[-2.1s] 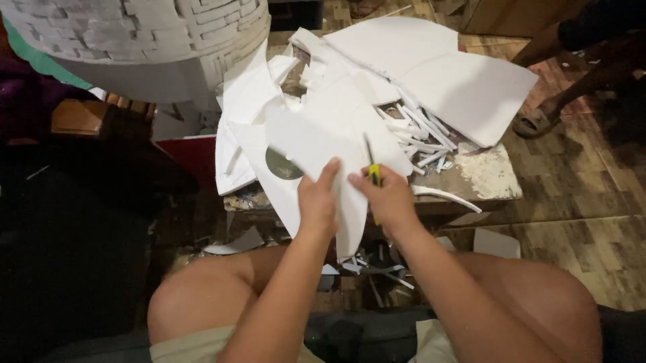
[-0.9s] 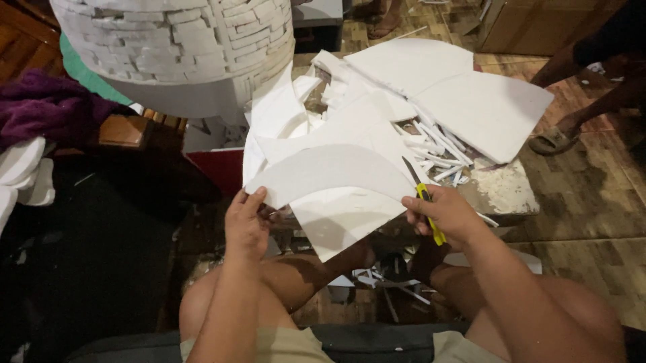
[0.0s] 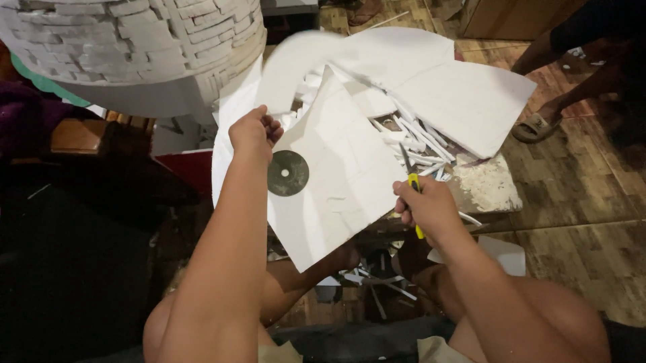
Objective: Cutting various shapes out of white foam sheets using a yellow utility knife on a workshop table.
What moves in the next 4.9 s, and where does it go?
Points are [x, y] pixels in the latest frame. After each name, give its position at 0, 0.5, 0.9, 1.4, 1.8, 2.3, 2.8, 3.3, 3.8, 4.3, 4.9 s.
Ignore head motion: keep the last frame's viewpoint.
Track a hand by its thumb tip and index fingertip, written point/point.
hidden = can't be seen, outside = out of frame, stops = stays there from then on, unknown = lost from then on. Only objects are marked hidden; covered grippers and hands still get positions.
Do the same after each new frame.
yellow utility knife: [414, 188] [399, 188] [417, 180] [433, 182] [568, 151] [604, 164] [450, 189] [460, 174] [428, 179] [430, 178] [450, 187]
arc-shaped white foam strip: [295, 52] [287, 63] stops
large white foam sheet: [328, 176] [328, 176] [319, 182] [318, 179] [436, 115] [541, 79] [389, 101] [306, 198] [327, 231] [321, 249] [350, 272]
dark round disc: [286, 172] [286, 172] [286, 172] [276, 168] [346, 128] [365, 172] [401, 185] stops
left hand: [261, 108]/[266, 114] [274, 132]/[251, 129] [277, 208]/[256, 212] [272, 184]/[245, 197] [306, 131]/[327, 151] [354, 146]/[356, 166] [357, 176]/[342, 154] [260, 182]/[253, 173] [286, 191]/[272, 187] [276, 184]/[258, 174] [301, 196]/[280, 185]
right hand: [398, 184]/[399, 195] [387, 195]/[388, 203] [400, 187]/[410, 176] [413, 177]/[420, 166] [547, 132]/[577, 115] [611, 131]/[634, 132] [443, 165]/[453, 169] [444, 166]/[449, 164] [405, 171]/[415, 177] [409, 168]/[419, 171] [430, 183]/[453, 163]

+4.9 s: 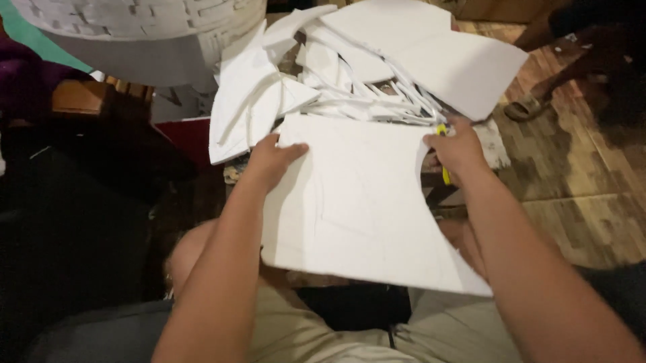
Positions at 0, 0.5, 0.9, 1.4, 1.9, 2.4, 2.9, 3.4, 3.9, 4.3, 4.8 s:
yellow utility knife: [443, 141] [419, 133] [409, 171] [380, 194] [387, 193] [392, 170] [394, 162] [407, 156] [404, 148] [376, 131] [339, 122]
large white foam sheet: [351, 200] [339, 187] [329, 182] [313, 199] [321, 214] [337, 223] [333, 221] [335, 206] [338, 207] stops
left hand: [303, 144]/[281, 138] [287, 142]/[260, 139] [299, 119]/[278, 112] [327, 112]/[317, 107] [325, 120]/[313, 129] [326, 128]/[316, 144] [294, 121]/[274, 112] [301, 114]/[284, 129] [312, 138]/[287, 138] [297, 147]/[287, 142] [315, 146]/[307, 141]
right hand: [424, 137]/[445, 120] [395, 144]/[410, 123] [390, 170]/[402, 166] [362, 193]/[372, 191] [376, 198]/[382, 198] [385, 177]/[387, 177] [385, 172]/[389, 155] [399, 162]/[402, 152] [396, 153]/[395, 150] [377, 144]/[379, 130] [346, 125]/[338, 119]

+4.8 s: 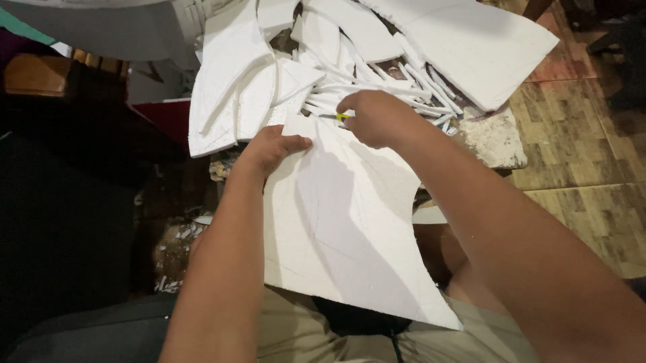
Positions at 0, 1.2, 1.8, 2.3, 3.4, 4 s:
yellow utility knife: [343, 117] [337, 127] [346, 141] [355, 155] [358, 168] [371, 184]
left hand: [314, 145]/[305, 136] [318, 143]/[308, 134] [317, 142]/[304, 137] [315, 139]/[302, 134] [317, 146]/[305, 135] [303, 148]/[292, 135]
right hand: [350, 122]/[341, 114] [347, 125]/[337, 123] [358, 140]/[348, 138] [367, 155]/[355, 151] [367, 169]/[357, 166] [379, 184]/[370, 181]

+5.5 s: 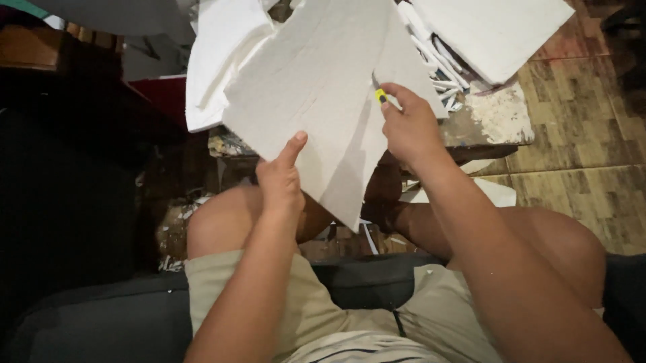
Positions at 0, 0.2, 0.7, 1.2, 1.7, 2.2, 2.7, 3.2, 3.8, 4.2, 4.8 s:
yellow utility knife: [382, 96] [387, 81] [380, 70] [372, 74] [378, 78] [377, 87] [368, 70] [371, 86] [369, 103] [364, 115] [361, 132]
large white foam sheet: [323, 91] [330, 79] [333, 78] [330, 79] [330, 78] [329, 76] [327, 79] [332, 82] stops
left hand: [304, 134]/[287, 134] [323, 122]/[301, 118] [315, 115]/[308, 114] [313, 115]/[305, 115] [314, 115]/[306, 115] [318, 116]/[304, 118] [315, 119]/[301, 121] [322, 112]/[308, 121] [319, 114]/[305, 121] [321, 114]/[307, 122] [325, 113]/[309, 121]
right hand: [386, 106]/[381, 88] [389, 89]/[386, 74] [384, 78]/[380, 60] [376, 82]/[371, 65] [388, 85]/[376, 70] [378, 100]/[373, 82] [374, 77]/[369, 67] [372, 95]/[368, 80] [369, 116]/[366, 102] [362, 127]/[359, 111] [363, 140]/[361, 123]

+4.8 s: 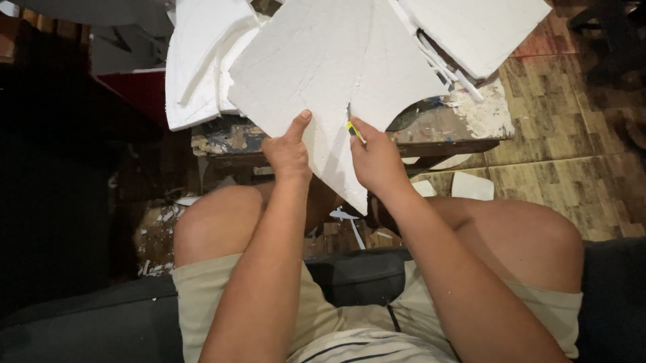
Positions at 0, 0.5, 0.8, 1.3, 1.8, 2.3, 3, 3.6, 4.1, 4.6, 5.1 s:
yellow utility knife: [352, 128] [347, 132] [345, 122] [340, 143] [336, 160] [331, 150] [340, 156] [328, 145] [318, 147] [335, 160] [359, 130]
large white foam sheet: [326, 79] [323, 71] [325, 70] [325, 71] [324, 72] [323, 70] [307, 55] [285, 49] [270, 47] [216, 44] [237, 20]
pointed white foam piece with concave edge: hidden hidden hidden hidden hidden hidden hidden hidden hidden [341, 83] [346, 114]
left hand: [315, 109]/[298, 117] [312, 111]/[294, 115] [312, 110]/[294, 115] [312, 112]/[294, 117] [309, 112]/[290, 116] [308, 114]/[289, 117] [287, 124]/[283, 123] [275, 120]/[275, 116] [269, 112]/[265, 113] [230, 97]/[227, 113] [230, 54]/[205, 53]
right hand: [355, 136]/[352, 119] [349, 139]/[346, 124] [344, 131]/[342, 117] [342, 150]/[340, 135] [339, 167]/[336, 152] [329, 158]/[326, 147] [341, 168]/[337, 151] [331, 161]/[326, 143] [323, 162]/[318, 144] [339, 175]/[326, 157] [358, 144]/[360, 119]

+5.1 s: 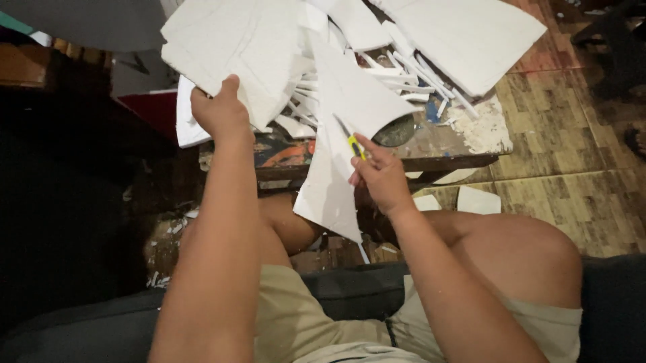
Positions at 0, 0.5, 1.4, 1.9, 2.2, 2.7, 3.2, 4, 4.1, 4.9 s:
yellow utility knife: [356, 146] [370, 140] [441, 110] [385, 161] [381, 169] [367, 166] [355, 170] [397, 131] [391, 130] [372, 135]
large white foam sheet: [240, 48] [254, 51] [270, 68] stops
pointed white foam piece with concave edge: [343, 131] [350, 135] [330, 165] [326, 224] [331, 224] [319, 224] [313, 223] [339, 172] [338, 173] [336, 188]
left hand: [235, 78]/[212, 78] [270, 103]/[255, 125] [321, 127]/[322, 108] [339, 153]/[334, 148] [342, 163]/[340, 157] [342, 167]/[339, 149] [334, 169]/[333, 156] [323, 112]/[312, 107] [319, 106]/[311, 103] [345, 153]/[339, 148]
right hand: [355, 160]/[357, 136] [365, 154]/[373, 128] [431, 128]/[451, 101] [381, 172]/[383, 144] [376, 177]/[377, 155] [367, 175]/[365, 152] [353, 180]/[352, 157] [397, 148]/[401, 122] [392, 147]/[395, 121] [375, 147]/[368, 127]

